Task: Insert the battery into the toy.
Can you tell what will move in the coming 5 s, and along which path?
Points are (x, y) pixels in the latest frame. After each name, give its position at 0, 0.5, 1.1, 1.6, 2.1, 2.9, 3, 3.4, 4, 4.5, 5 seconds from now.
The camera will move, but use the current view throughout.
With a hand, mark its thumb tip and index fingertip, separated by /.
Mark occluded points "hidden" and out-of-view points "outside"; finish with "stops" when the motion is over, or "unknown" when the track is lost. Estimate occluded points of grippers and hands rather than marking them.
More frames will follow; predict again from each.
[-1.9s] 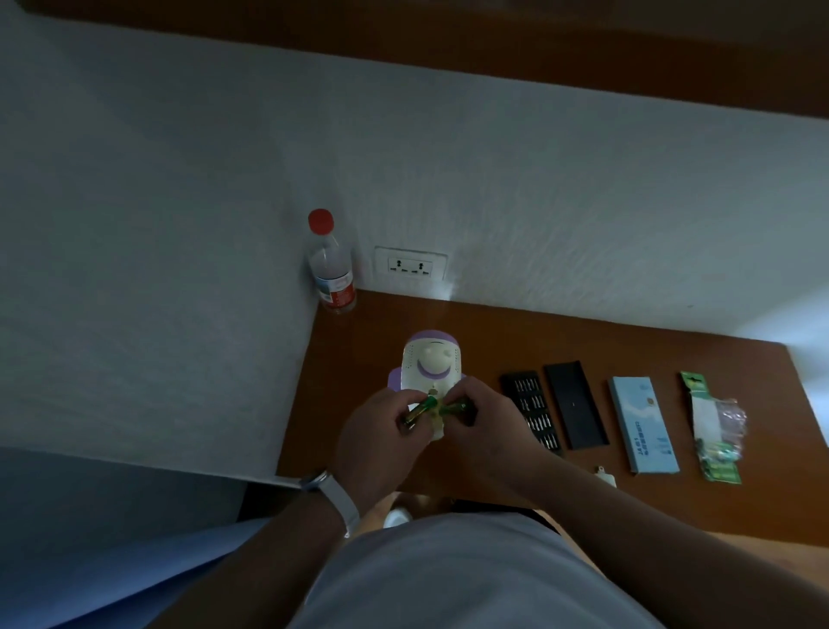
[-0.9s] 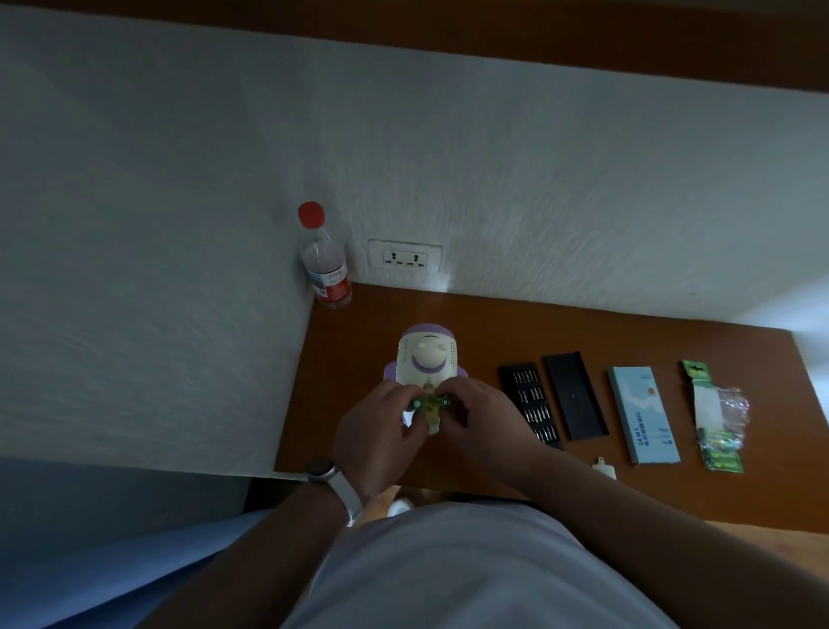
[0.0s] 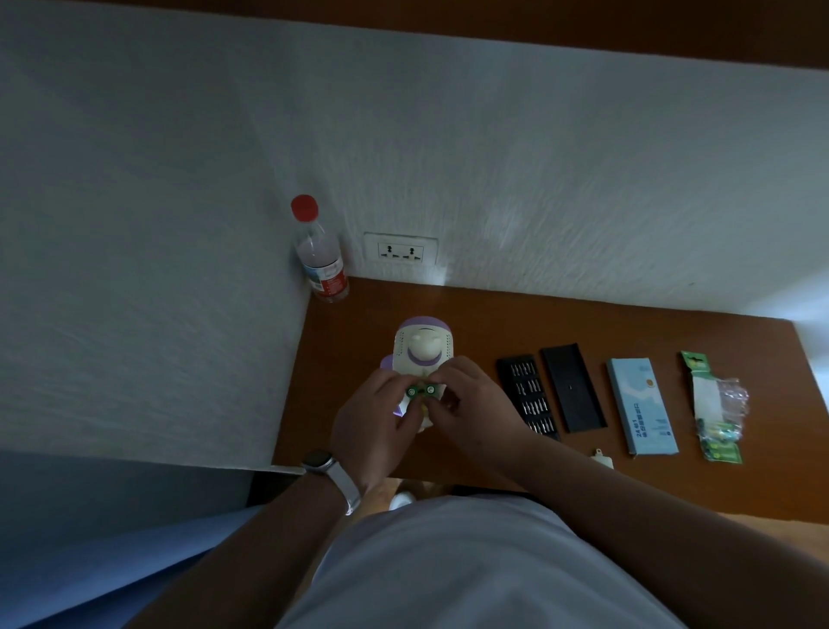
green AA battery: (431, 389) (438, 383) (433, 382) (449, 396) (430, 393) stops
left hand: (421, 397)/(417, 381) (418, 394)/(412, 386) (419, 397)/(416, 390) (420, 400)/(414, 390) (421, 399)/(419, 384) (422, 402)/(415, 385) (428, 402)/(424, 384) (495, 420)/(488, 388) (702, 464)/(682, 433) (768, 478)/(753, 443) (727, 473)/(720, 443)
right hand: (425, 399)/(424, 385) (435, 390)/(437, 378) (430, 390)/(427, 372) (439, 399)/(439, 383) (434, 402)/(425, 385) (436, 404)/(434, 391) (445, 408)/(444, 390) (519, 425)/(513, 394) (740, 469)/(718, 443) (807, 475)/(781, 448) (758, 438)/(734, 422)

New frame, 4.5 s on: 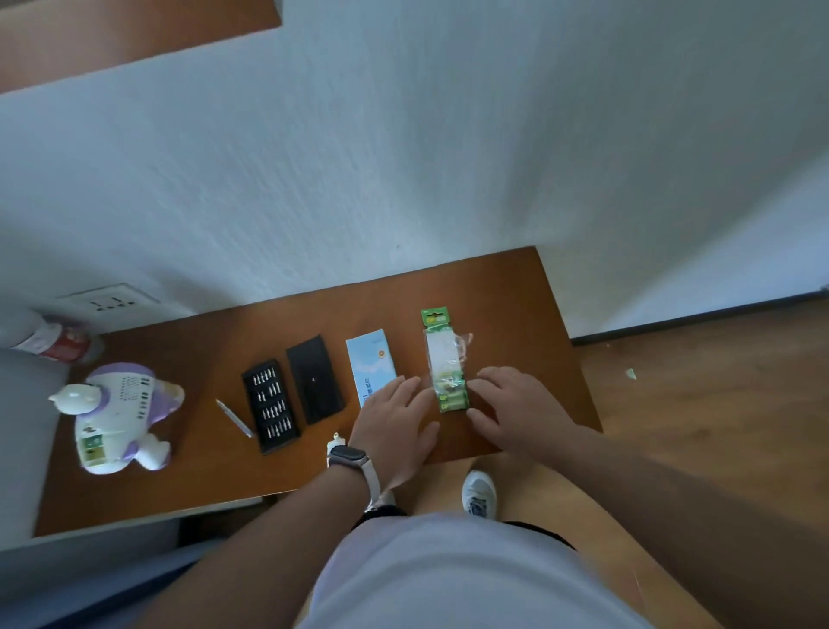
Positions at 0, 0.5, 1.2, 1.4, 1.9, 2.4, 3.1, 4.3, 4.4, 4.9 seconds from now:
green AA battery: hidden hidden hidden hidden hidden (444, 368) (442, 370) (476, 373) (472, 368) (423, 360)
green AA battery: hidden hidden hidden hidden hidden (448, 363) (446, 366) (484, 373) (481, 370) (434, 364)
left hand: (438, 424)/(434, 392) (442, 422)/(443, 394) (442, 416)/(443, 390) (442, 419)/(444, 393) (447, 408)/(443, 380) (446, 408)/(446, 373) (442, 416)/(441, 387) (449, 400)/(443, 373) (456, 387)/(447, 362) (422, 367)/(424, 359)
right hand: (470, 410)/(469, 387) (469, 380)/(460, 368) (464, 379)/(450, 362) (463, 378)/(449, 361) (460, 376)/(448, 360) (456, 367)/(454, 361) (445, 374)/(448, 351) (475, 383)/(493, 391) (473, 381)/(487, 390) (426, 378)/(437, 390)

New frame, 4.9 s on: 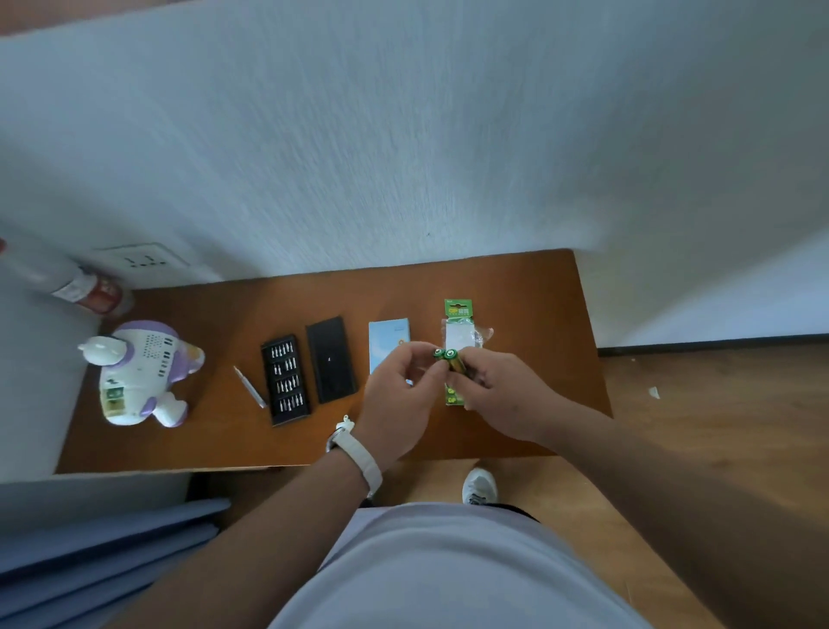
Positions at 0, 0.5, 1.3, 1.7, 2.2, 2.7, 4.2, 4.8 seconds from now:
white and purple toy: (137, 371) (137, 371) (137, 371) (137, 371) (137, 371) (137, 371) (141, 371) (123, 359)
green AA battery: (110, 394) (110, 394) (110, 394) (110, 394) (110, 394) (110, 394) (110, 394) (123, 382)
green AA battery: (118, 393) (118, 393) (118, 393) (118, 393) (118, 393) (118, 393) (118, 393) (136, 380)
green AA battery: (443, 355) (274, 371) (94, 419) (90, 421) (73, 410) (102, 407) (141, 406) (130, 394)
green AA battery: (455, 361) (320, 363) (145, 414) (126, 410) (118, 403) (131, 406) (133, 405) (136, 393)
left hand: (442, 362)/(445, 355) (273, 360)/(270, 349) (88, 417)/(86, 420) (91, 428)/(94, 408) (83, 417)/(68, 408) (100, 416)/(100, 401) (127, 385)/(139, 368) (109, 374)/(138, 359)
right hand: (444, 374)/(454, 388) (291, 373)/(300, 381) (102, 431)/(114, 442) (83, 433)/(90, 437) (80, 422)/(85, 408) (96, 420)/(100, 403) (129, 390)/(160, 362) (119, 378)/(138, 355)

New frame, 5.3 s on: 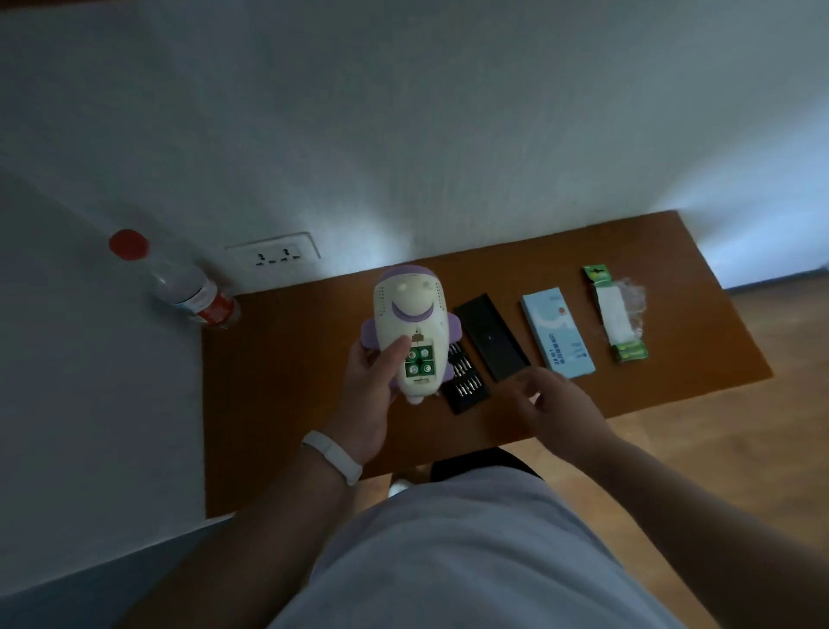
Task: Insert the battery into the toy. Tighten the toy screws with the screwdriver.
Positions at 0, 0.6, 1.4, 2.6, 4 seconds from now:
white and purple toy: (412, 331) (464, 330) (393, 334) (272, 378) (282, 379)
green AA battery: (412, 355) (464, 352) (393, 359) hidden hidden
green AA battery: (425, 353) (474, 352) (410, 356) hidden hidden
green AA battery: (412, 370) (458, 367) (395, 374) hidden hidden
green AA battery: (426, 367) (473, 367) (411, 372) hidden hidden
white and purple battery cover: (531, 400) (532, 402) (472, 365) (306, 408) (327, 394)
left hand: (412, 337)/(399, 328) (465, 339)/(447, 331) (388, 343)/(376, 326) (272, 403)/(275, 353) (296, 406)/(293, 353)
right hand: (514, 392)/(513, 385) (534, 411)/(536, 402) (466, 364)/(467, 371) (305, 400)/(295, 389) (335, 387)/(325, 371)

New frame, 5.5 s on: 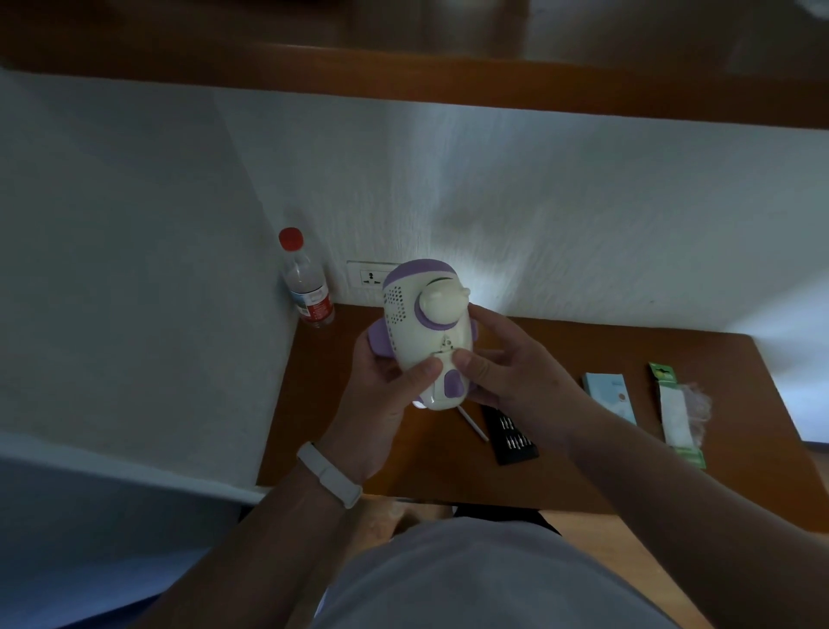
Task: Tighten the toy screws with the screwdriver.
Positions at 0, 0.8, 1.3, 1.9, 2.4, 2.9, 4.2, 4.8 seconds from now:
white and purple toy: (427, 332) (420, 333) (421, 333) (419, 339) (423, 380) (420, 398) stops
white and purple battery cover: (451, 375) (440, 372) (440, 370) (436, 377) (435, 412) (430, 425) stops
silver screwdriver: (473, 424) (473, 424) (473, 424) (473, 424) hidden hidden (500, 398) (628, 407)
left hand: (441, 365)/(409, 320) (432, 358)/(403, 323) (433, 359)/(410, 327) (427, 366)/(403, 332) (436, 401)/(412, 374) (427, 421)/(414, 395) (411, 373)/(400, 357) (555, 395)/(548, 390)
right hand: (455, 356)/(452, 308) (445, 352)/(445, 318) (442, 351)/(449, 316) (438, 362)/(449, 321) (437, 398)/(448, 364) (442, 408)/(442, 384) (497, 413)/(500, 419) (632, 420)/(632, 428)

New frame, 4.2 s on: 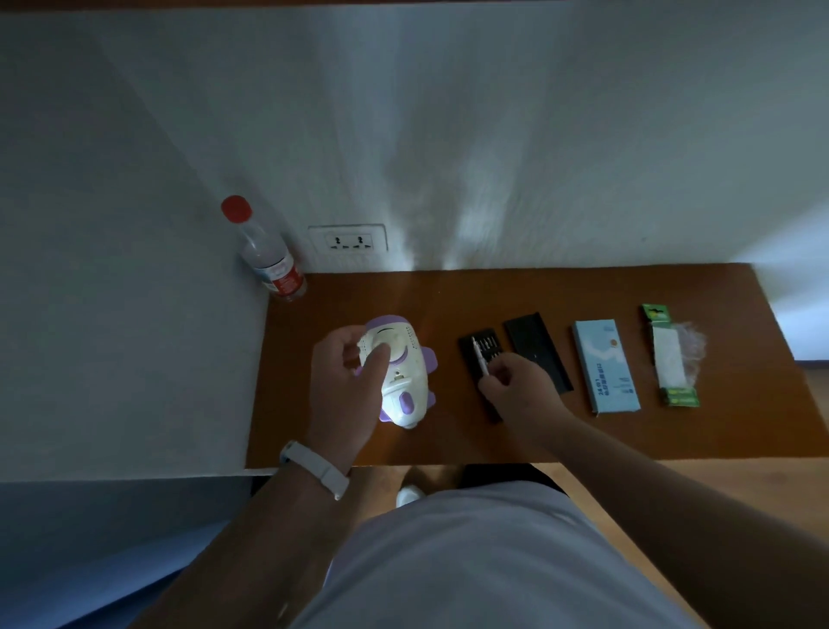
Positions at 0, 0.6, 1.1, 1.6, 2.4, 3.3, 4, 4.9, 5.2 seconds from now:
silver screwdriver: (482, 361) (614, 359) (670, 361) (714, 356) (710, 340) (664, 276) (636, 278) (531, 307) (483, 335)
tiny silver screw: (536, 356) (536, 356) hidden hidden hidden (644, 237) (616, 237) (508, 267) (463, 300)
left hand: (382, 347)/(368, 331) (541, 350)/(533, 345) (539, 346)/(529, 347) (537, 346)/(525, 351) (624, 296)/(628, 302) (632, 234)/(648, 247) (592, 229)/(625, 234) (410, 329)/(410, 323) (375, 367)/(342, 354)
right hand: (480, 377)/(483, 382) (621, 372)/(620, 380) (681, 380)/(690, 386) (721, 377)/(736, 378) (712, 353)/(721, 359) (651, 308)/(668, 310) (620, 306)/(631, 310) (527, 337)/(540, 343) (488, 362)/(494, 368)

